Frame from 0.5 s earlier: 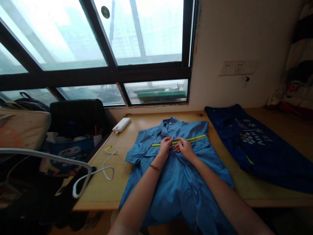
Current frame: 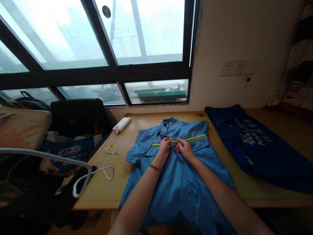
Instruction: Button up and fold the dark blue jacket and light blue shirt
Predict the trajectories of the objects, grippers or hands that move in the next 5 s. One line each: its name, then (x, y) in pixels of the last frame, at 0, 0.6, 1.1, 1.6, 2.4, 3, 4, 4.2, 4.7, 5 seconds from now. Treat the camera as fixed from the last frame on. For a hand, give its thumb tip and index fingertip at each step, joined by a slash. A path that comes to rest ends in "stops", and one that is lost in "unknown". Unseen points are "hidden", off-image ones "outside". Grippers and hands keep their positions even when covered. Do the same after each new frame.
light blue shirt with yellow stripe: (177, 169) (177, 168) (178, 158) (177, 158) (176, 159) (177, 159) (177, 159) (176, 157) (179, 155) (178, 153)
left hand: (174, 137)/(171, 138) (177, 141)/(175, 137) (180, 135)/(180, 131) (180, 147)/(180, 146) (181, 145)/(180, 144) (180, 144)/(177, 144) (181, 145)/(177, 142) (180, 142)/(177, 139) (182, 141)/(180, 136) (185, 157)/(187, 156)
right hand: (178, 143)/(175, 139) (179, 152)/(180, 152) (184, 144)/(183, 143) unknown

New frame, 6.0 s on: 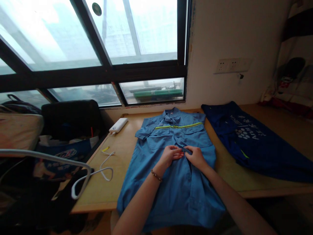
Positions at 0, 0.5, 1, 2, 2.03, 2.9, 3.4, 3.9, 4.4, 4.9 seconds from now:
light blue shirt with yellow stripe: (174, 152) (175, 152) (175, 152) (175, 152) (175, 152) (174, 140) stops
left hand: (182, 150)/(180, 150) (182, 150)/(180, 150) (183, 151)/(181, 150) (182, 149)/(177, 145) (182, 150)/(177, 144) (181, 137)/(182, 132) (185, 151)/(187, 147) (189, 159)/(187, 157) (185, 150)/(182, 150) (185, 151)/(183, 151)
right hand: (186, 152)/(182, 150) (187, 149)/(183, 149) (185, 148)/(184, 151) (182, 154)/(181, 147) (182, 154)/(181, 147) (184, 154)/(185, 152) (196, 143)/(192, 144) (192, 146)/(191, 147) (187, 150)/(186, 152) (188, 149)/(188, 153)

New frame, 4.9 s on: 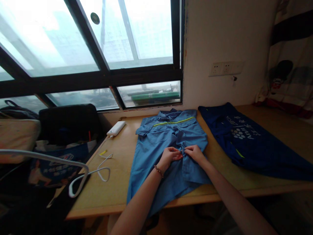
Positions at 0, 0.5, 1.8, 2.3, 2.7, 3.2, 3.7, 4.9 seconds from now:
left hand: (182, 153)/(179, 152) (182, 149)/(180, 152) (181, 149)/(177, 148) (182, 151)/(179, 148) (182, 154)/(181, 149) (180, 154)/(179, 151) (178, 143)/(176, 141) (181, 154)/(179, 148)
right hand: (185, 150)/(184, 155) (182, 152)/(183, 153) (180, 149)/(182, 154) (182, 148)/(184, 156) (181, 149)/(184, 156) (179, 174)/(180, 169) (180, 164)/(178, 164) (191, 153)/(190, 153)

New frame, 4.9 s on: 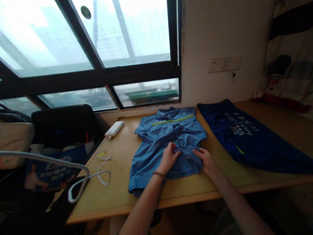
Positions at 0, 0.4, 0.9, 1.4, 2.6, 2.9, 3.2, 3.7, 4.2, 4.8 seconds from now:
left hand: (182, 153)/(180, 147) (190, 168)/(188, 164) (184, 154)/(181, 153) (185, 154)/(181, 155) (187, 155)/(186, 157) (188, 157)/(184, 158) (186, 156)/(181, 154) (186, 154)/(183, 154) (185, 157)/(181, 153) (184, 157)/(181, 153)
right hand: (192, 152)/(191, 152) (195, 150)/(193, 151) (192, 152)/(191, 156) (188, 156)/(186, 159) (187, 157)/(187, 158) (187, 159)/(188, 160) (187, 159)/(186, 158) (187, 157)/(186, 156) stops

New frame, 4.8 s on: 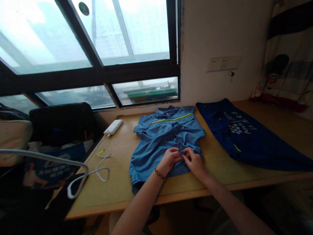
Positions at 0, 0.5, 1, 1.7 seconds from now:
left hand: (182, 154)/(179, 151) (182, 154)/(179, 148) (183, 156)/(183, 148) (181, 158)/(187, 154)

